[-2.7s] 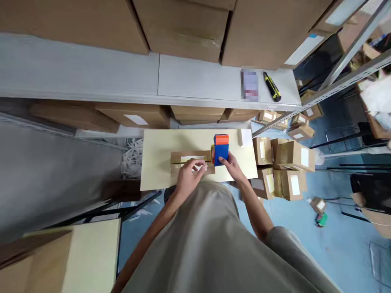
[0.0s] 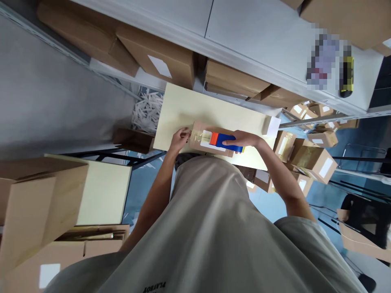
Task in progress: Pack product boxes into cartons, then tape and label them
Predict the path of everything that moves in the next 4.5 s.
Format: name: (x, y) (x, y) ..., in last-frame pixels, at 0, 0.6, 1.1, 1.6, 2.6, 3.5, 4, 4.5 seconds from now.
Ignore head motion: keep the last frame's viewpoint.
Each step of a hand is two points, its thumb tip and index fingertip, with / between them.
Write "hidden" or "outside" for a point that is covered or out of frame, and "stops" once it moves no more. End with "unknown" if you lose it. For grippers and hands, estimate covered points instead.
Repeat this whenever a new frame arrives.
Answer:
orange and blue tape dispenser: (225, 142) (240, 146) (263, 152) (253, 143) (254, 147) (240, 148) (227, 189) (229, 188)
small brown carton: (209, 139) (214, 141) (217, 140) (216, 141) (214, 131) stops
left hand: (193, 129)/(189, 130) (209, 133)/(209, 123) (212, 134)/(209, 122) (210, 133)/(208, 122) (193, 137)/(191, 138) (213, 166)/(211, 162) (217, 199)/(214, 194) (218, 193)/(217, 191)
right hand: (220, 147)/(229, 147) (232, 151)/(240, 150) (250, 157)/(261, 157) (243, 146)/(247, 145) (232, 139)/(232, 146) (238, 155)/(241, 152) (231, 198)/(228, 190) (233, 197)/(232, 188)

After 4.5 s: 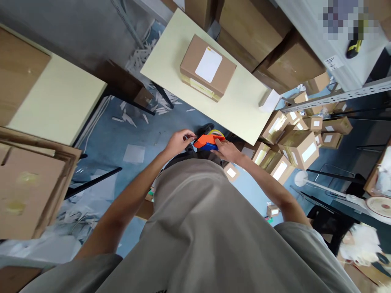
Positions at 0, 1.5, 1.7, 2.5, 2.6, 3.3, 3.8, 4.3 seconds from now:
orange and blue tape dispenser: (210, 142) (233, 114) (226, 117) (235, 105) (236, 104) (229, 111) (224, 116) (223, 109)
left hand: (196, 137)/(196, 138) (216, 80)/(205, 75) (211, 81)/(195, 71) (202, 86)/(197, 81) (203, 86)/(197, 81) (221, 68)/(206, 44) (218, 77)/(215, 49) (216, 96)/(224, 76)
right hand: (211, 151)/(212, 143) (230, 119)/(231, 118) (224, 122)/(225, 119) unknown

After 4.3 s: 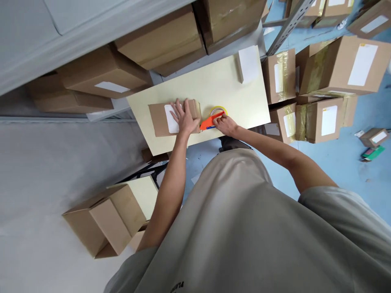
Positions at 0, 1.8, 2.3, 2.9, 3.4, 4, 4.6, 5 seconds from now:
orange and blue tape dispenser: (213, 120) (217, 103) (182, 69) outside outside stops
small brown carton: (174, 118) (174, 122) (172, 131) (172, 131) (170, 124) (175, 121) (178, 119) (199, 110)
left hand: (198, 121)/(188, 99) (197, 127)/(198, 115) (200, 98)/(190, 77) (147, 11)/outside (194, 122)/(185, 105) (196, 131)/(194, 118) (161, 88)/(164, 103) (175, 111)/(180, 117)
right hand: (219, 123)/(215, 121) (202, 119)/(202, 112) (188, 80)/(195, 79) outside (200, 81)/(198, 75) (210, 125)/(207, 122) (205, 126)/(200, 126) (230, 100)/(222, 102)

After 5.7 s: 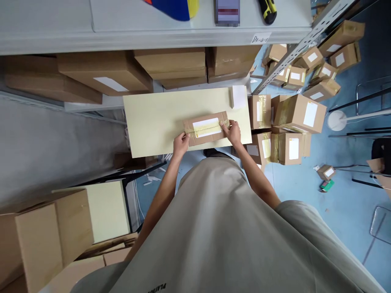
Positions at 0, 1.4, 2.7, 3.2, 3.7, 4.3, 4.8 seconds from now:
small brown carton: (206, 129) (204, 123) stops
white adhesive label: hidden hidden (238, 91) (238, 91) (238, 93) (238, 91) (262, 73)
left hand: (189, 134)/(191, 136) (181, 120)/(182, 112) (222, 107)/(228, 103) (232, 101)/(234, 93) (229, 99)/(229, 90) (231, 99)/(232, 91) (234, 96)/(232, 90)
right hand: (219, 121)/(226, 123) (236, 114)/(234, 108) (238, 104)/(234, 106) (243, 73)/(242, 78) (242, 71)/(241, 74) (245, 72)/(241, 76) (265, 70)/(260, 75)

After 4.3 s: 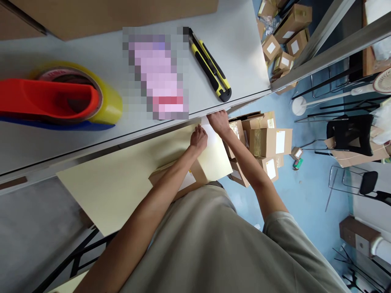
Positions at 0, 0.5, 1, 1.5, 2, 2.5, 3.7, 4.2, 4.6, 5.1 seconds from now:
white adhesive label: (209, 130) (231, 118) (200, 159) (198, 180) (189, 203) (193, 235) (205, 230) (209, 207) (208, 202) (192, 210)
left hand: (204, 139)/(202, 127) (206, 139)/(203, 129) (184, 180)/(184, 178) (186, 211)/(184, 208) (195, 229)/(192, 221) (201, 259)/(201, 252) unknown
right hand: (212, 115)/(209, 116) (234, 123)/(230, 124) (215, 160)/(218, 159) (210, 178)/(216, 175) (197, 227)/(195, 221) (203, 254)/(202, 252) (218, 239)/(220, 230) (218, 221)/(221, 214) (211, 211)/(214, 208) (196, 232)/(194, 231)

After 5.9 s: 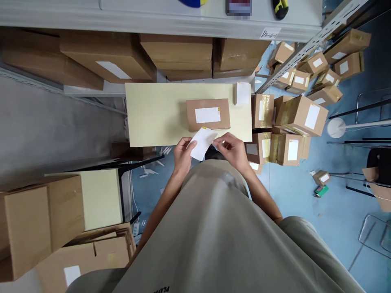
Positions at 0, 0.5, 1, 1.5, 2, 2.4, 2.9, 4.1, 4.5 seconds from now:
white adhesive label: (203, 143) (203, 134) (206, 119) stops
left hand: (197, 141)/(193, 142) (200, 138)/(193, 129) (195, 119)/(194, 124) (194, 116)/(195, 120) (194, 116)/(194, 120) (194, 116)/(194, 120) (194, 116)/(194, 120) (195, 115)/(195, 120) (204, 121)/(196, 122)
right hand: (211, 144)/(211, 144) (218, 132)/(217, 134) (218, 115)/(221, 121) (217, 111)/(220, 117) (218, 114)/(219, 118) (218, 114)/(218, 118) (218, 114)/(218, 118) (193, 121)/(194, 109) (203, 130)/(206, 117)

